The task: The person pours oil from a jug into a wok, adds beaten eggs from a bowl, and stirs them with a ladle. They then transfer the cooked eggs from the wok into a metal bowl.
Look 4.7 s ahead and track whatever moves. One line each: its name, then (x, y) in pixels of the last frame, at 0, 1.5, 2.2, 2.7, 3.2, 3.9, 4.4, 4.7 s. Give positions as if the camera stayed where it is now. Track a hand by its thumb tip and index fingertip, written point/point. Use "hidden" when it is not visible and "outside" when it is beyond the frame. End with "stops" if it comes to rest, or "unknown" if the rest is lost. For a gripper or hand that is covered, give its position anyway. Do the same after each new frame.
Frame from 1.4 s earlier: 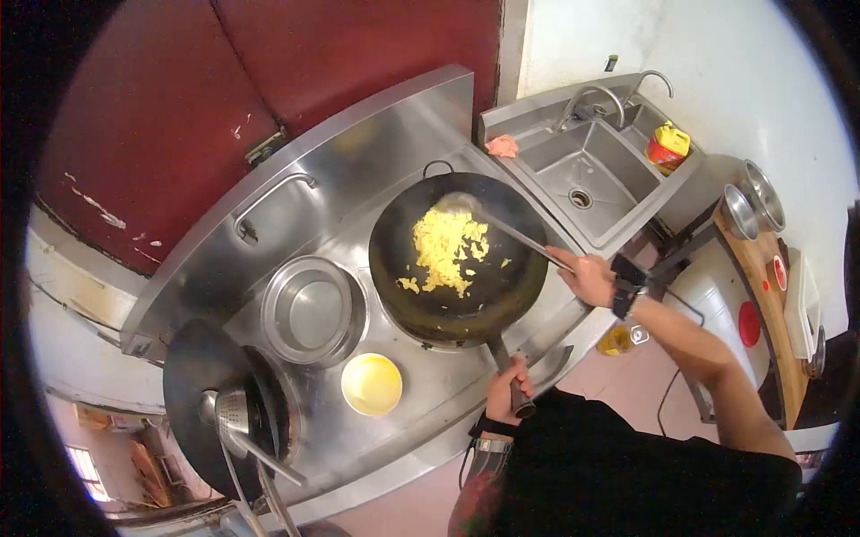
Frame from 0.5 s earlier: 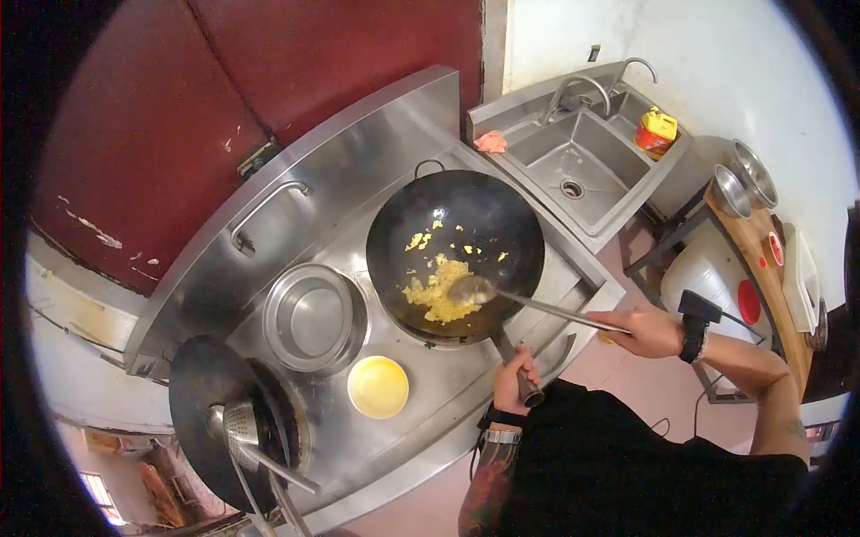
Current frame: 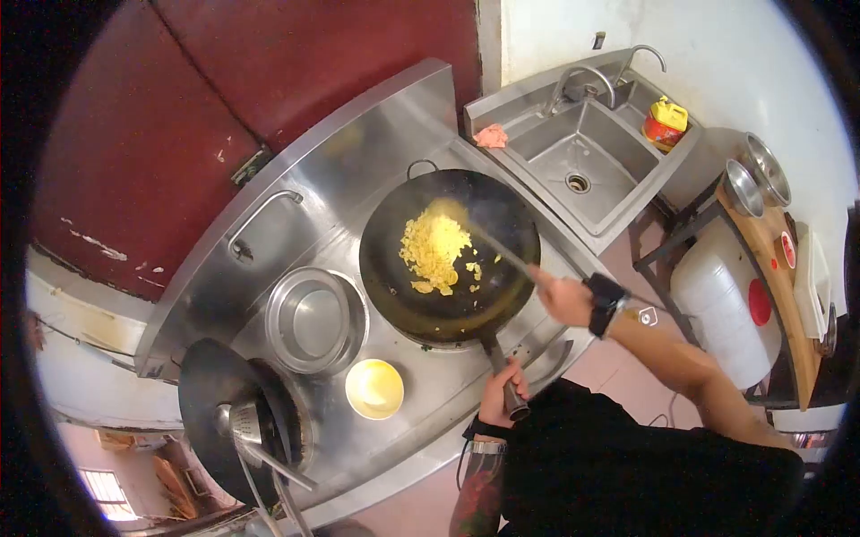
long-handled metal ladle: (494, 244) (506, 258) (492, 292) (517, 310) (507, 285) (471, 268) (479, 295) (469, 237)
right hand: (546, 293)/(532, 269) (559, 307)/(549, 281) (574, 321)/(550, 299) (603, 335)/(566, 313) (595, 312)/(566, 286) (524, 300)/(516, 277) (551, 326)/(541, 305) (539, 266)/(518, 244)

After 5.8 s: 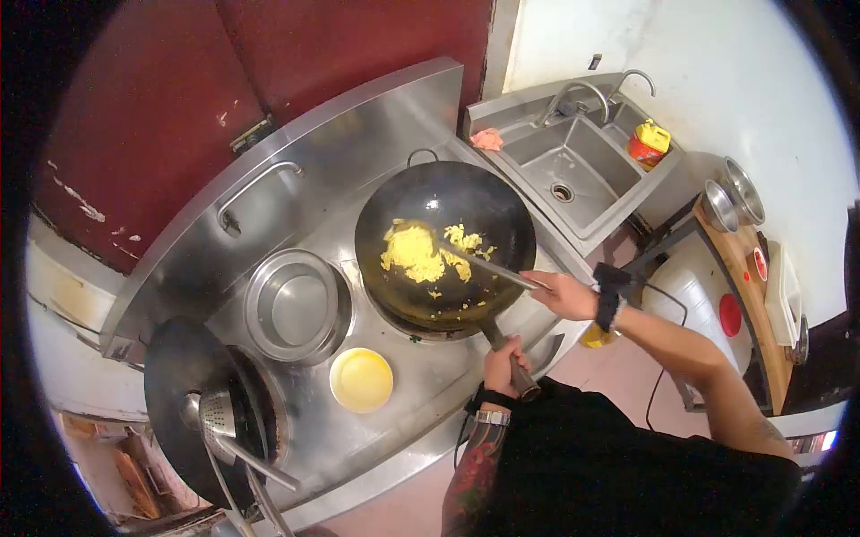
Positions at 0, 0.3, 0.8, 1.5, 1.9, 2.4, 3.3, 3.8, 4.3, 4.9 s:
black wok with long handle: (445, 246) (446, 247) (449, 244) (453, 246) (454, 244) (434, 256) (349, 390) (391, 395) (363, 383) (320, 387)
long-handled metal ladle: (470, 259) (477, 249) (557, 266) (526, 276) (511, 257) (545, 245) (395, 424) (378, 432) stops
left hand: (517, 337)/(513, 341) (516, 337)/(514, 340) (514, 334)/(513, 343) (513, 336)/(512, 346) (515, 338)/(511, 348) (531, 386)/(524, 393) (421, 508)/(422, 506) (421, 528)/outside (416, 514)/(422, 529) (414, 525)/(410, 518)
right hand: (539, 289)/(527, 269) (552, 286)/(533, 261) (644, 277)/(613, 256) (608, 310)/(588, 288) (583, 293)/(565, 273) (636, 319)/(626, 295) (478, 495)/(463, 468) (485, 406)/(485, 400) (488, 392)/(485, 388) (406, 393)/(409, 379)

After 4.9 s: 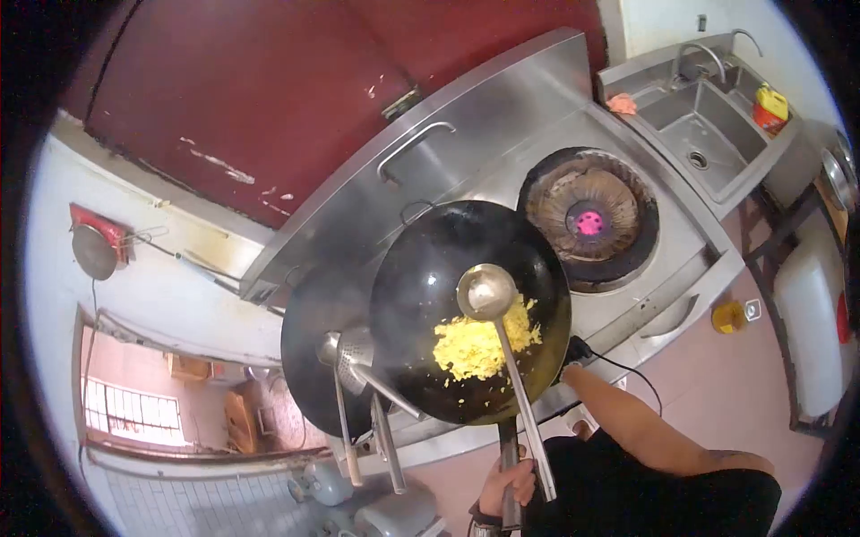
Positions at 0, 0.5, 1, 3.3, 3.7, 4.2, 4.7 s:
black wok with long handle: (470, 313) (460, 307) (429, 295) hidden (602, 218) (602, 219) (570, 211)
long-handled metal ladle: (512, 368) (512, 368) (489, 298) hidden (700, 233) (676, 206) (628, 213)
left hand: (522, 463)/(522, 455) (553, 433)/(551, 431) (540, 426)/(537, 425) unknown
right hand: (546, 342)/(551, 328) (576, 397)/(570, 412) (583, 344)/(563, 312) unknown

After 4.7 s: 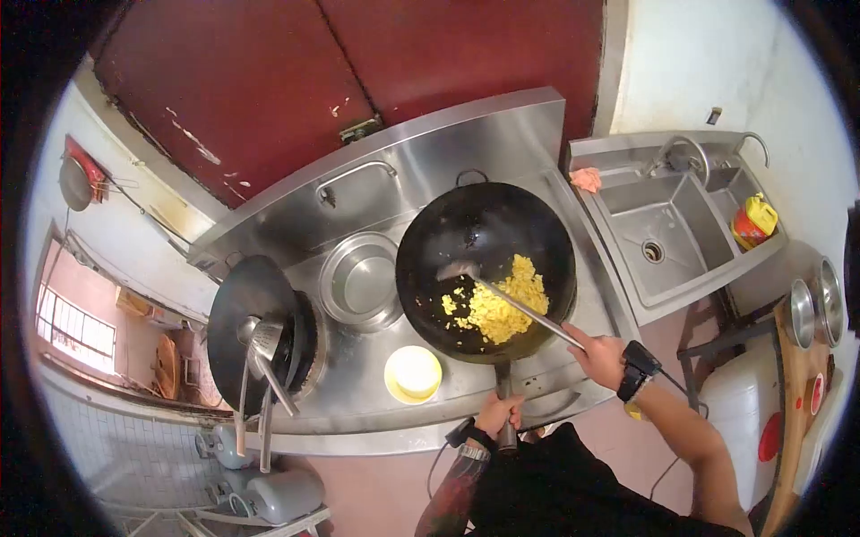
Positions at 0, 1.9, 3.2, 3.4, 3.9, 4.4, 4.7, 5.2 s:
black wok with long handle: (485, 273) (553, 266) (501, 269) stops
long-handled metal ladle: (515, 303) (663, 296) (544, 306) (565, 275) (504, 339) (551, 293) (535, 300) (565, 243)
stainless steel bowl: (798, 314) (767, 298) (369, 397) (378, 400) (362, 381) (438, 285) (470, 270) (428, 290)
left hand: (524, 396)/(517, 404) (671, 372)/(669, 379) (368, 442)/(372, 425) (379, 443)/(376, 431) (354, 425)/(358, 410) (427, 321)/(403, 310) (447, 305)/(448, 293) (429, 342)/(425, 326)
right hand: (580, 352)/(573, 328) (782, 328)/(780, 322) (579, 347)/(578, 351) (605, 328)/(607, 312) (538, 372)/(534, 374) (595, 373)/(588, 352) (610, 384)/(605, 345) (625, 331)/(623, 298)

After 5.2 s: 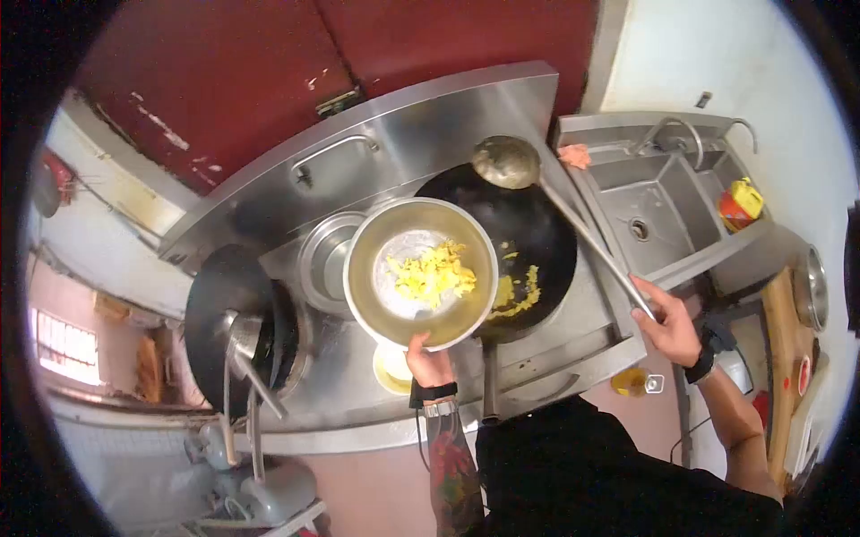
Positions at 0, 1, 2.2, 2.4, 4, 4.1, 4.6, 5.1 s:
long-handled metal ladle: (575, 223) (515, 264) (491, 336) (496, 333) (709, 282) (704, 283) (615, 271) (556, 306)
stainless steel bowl: (421, 274) (354, 387) (352, 362) (354, 353) (626, 274) stops
left hand: (426, 331)/(418, 314) (370, 441)/(363, 417) (350, 416)/(351, 398) (349, 408)/(352, 387) (632, 310)/(613, 295) (629, 306)/(608, 293) (615, 343)/(606, 331) (438, 360)/(446, 361)
right hand: (637, 316)/(634, 281) (576, 305)/(563, 277) (535, 371)/(523, 364) (524, 382)/(524, 360) (729, 353)/(730, 330) (724, 356)/(727, 334) (666, 330)/(659, 308) (606, 347)/(596, 325)

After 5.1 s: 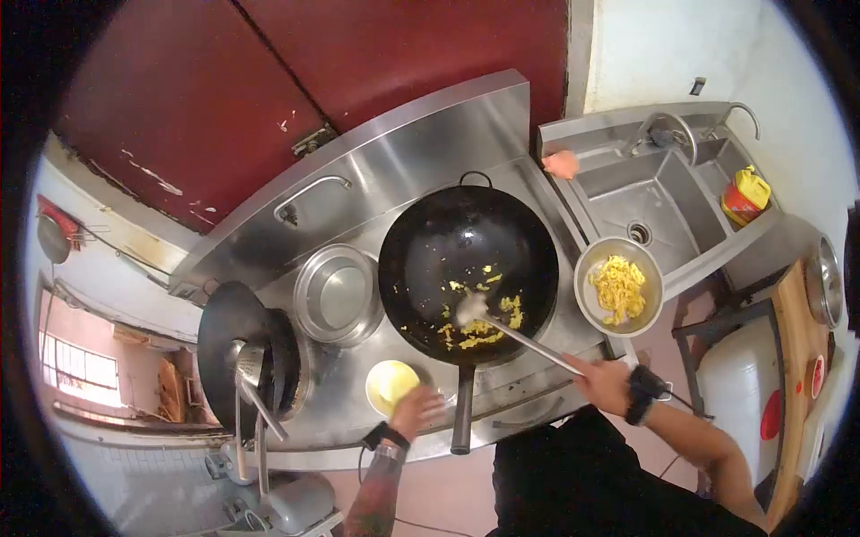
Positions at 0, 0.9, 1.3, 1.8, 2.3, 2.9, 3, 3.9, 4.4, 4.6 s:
black wok with long handle: (468, 275) (454, 259) (466, 210) (509, 211) (509, 221) (519, 215) (521, 214) (521, 208) (527, 202) (533, 202)
long-handled metal ladle: (524, 340) (548, 311) (619, 304) (666, 304) (615, 284) (636, 264) (645, 277) (666, 276) (652, 280) (620, 275)
left hand: (418, 388)/(428, 389) (504, 399)/(495, 401) (568, 376)/(555, 379) (628, 356)/(618, 361) (613, 360)/(604, 364) (612, 359)/(603, 362) (613, 358)/(604, 360) (605, 351)/(597, 353) (603, 343)/(594, 346) (606, 341)/(597, 343)
right hand: (579, 379)/(569, 356) (606, 371)/(604, 348) (673, 360)/(671, 335) (722, 329)/(713, 309) (677, 322)/(668, 301) (686, 317)/(683, 294) (692, 327)/(689, 303) (710, 331)/(707, 309) (704, 344)/(702, 319) (673, 333)/(669, 310)

